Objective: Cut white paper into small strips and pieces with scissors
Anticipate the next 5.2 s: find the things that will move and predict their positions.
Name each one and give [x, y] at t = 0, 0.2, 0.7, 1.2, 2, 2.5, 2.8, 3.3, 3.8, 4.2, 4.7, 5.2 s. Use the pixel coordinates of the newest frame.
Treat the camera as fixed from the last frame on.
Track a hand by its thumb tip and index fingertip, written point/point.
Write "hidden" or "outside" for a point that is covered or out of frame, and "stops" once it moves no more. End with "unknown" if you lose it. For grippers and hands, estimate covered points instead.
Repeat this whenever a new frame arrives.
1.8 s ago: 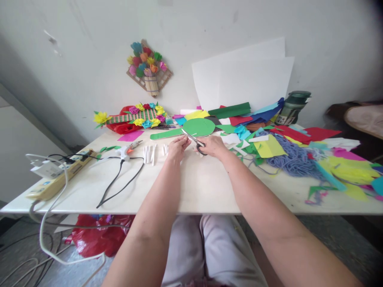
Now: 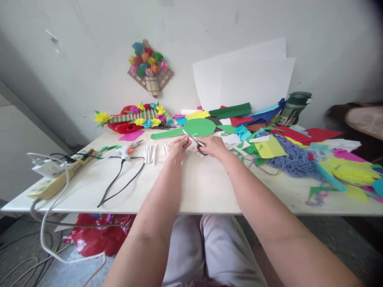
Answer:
black-handled scissors: [196, 142] [196, 142] [198, 138] [208, 131] [205, 134] [208, 133] [206, 134] [210, 131] [203, 135] stops
small white paper strip: [189, 136] [189, 136] [192, 139] [198, 142] [196, 140] [196, 139] stops
left hand: [189, 138]/[188, 138] [188, 138]/[187, 138] [190, 139]/[189, 139] [197, 145]/[201, 145] [195, 143]/[196, 142] [193, 134]/[193, 140] [193, 135]/[192, 142] [191, 134]/[190, 141] [194, 136]/[192, 143] [194, 136]/[193, 141] [190, 132]/[193, 136] [193, 135]/[193, 138]
right hand: [196, 148]/[197, 142] [196, 148]/[196, 142] [195, 144]/[196, 141] [200, 135]/[203, 130] [197, 142]/[201, 136] [200, 136]/[203, 134] [199, 140]/[201, 135] [201, 133]/[204, 131] [196, 145]/[200, 136] [197, 140]/[200, 134] [198, 138]/[201, 133] [198, 137]/[200, 133]

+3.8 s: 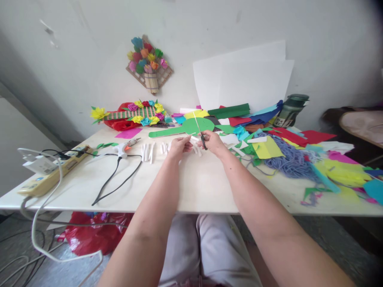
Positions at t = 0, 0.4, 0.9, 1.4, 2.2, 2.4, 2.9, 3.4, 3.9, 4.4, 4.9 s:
black-handled scissors: [201, 134] [203, 133] [203, 132] [203, 132] [198, 143] [197, 143] stops
small white paper strip: [194, 140] [194, 138] [192, 137] [193, 137] [182, 135] stops
left hand: [192, 136]/[191, 142] [193, 135]/[191, 140] [188, 131]/[191, 135] [192, 134]/[192, 137] [178, 131]/[180, 132] stops
right hand: [195, 144]/[198, 136] [195, 139]/[199, 133] [196, 137]/[199, 132] [196, 136]/[199, 132] [195, 146]/[200, 151] [195, 147]/[200, 152] [195, 151]/[197, 152] [194, 152]/[195, 152] stops

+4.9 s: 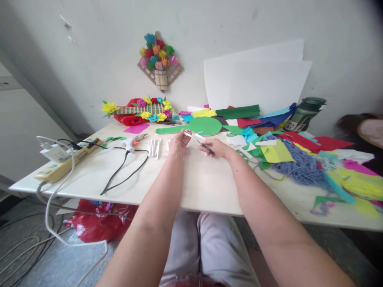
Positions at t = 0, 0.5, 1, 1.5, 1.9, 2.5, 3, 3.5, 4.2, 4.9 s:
right hand: [199, 149]/[199, 150] [199, 149]/[198, 150] [199, 148]/[199, 149] [200, 148]/[200, 151] [199, 148]/[200, 151] [199, 147]/[201, 152] [199, 149]/[198, 150] [200, 152]/[199, 151] [203, 151]/[202, 146] [205, 151]/[203, 143]

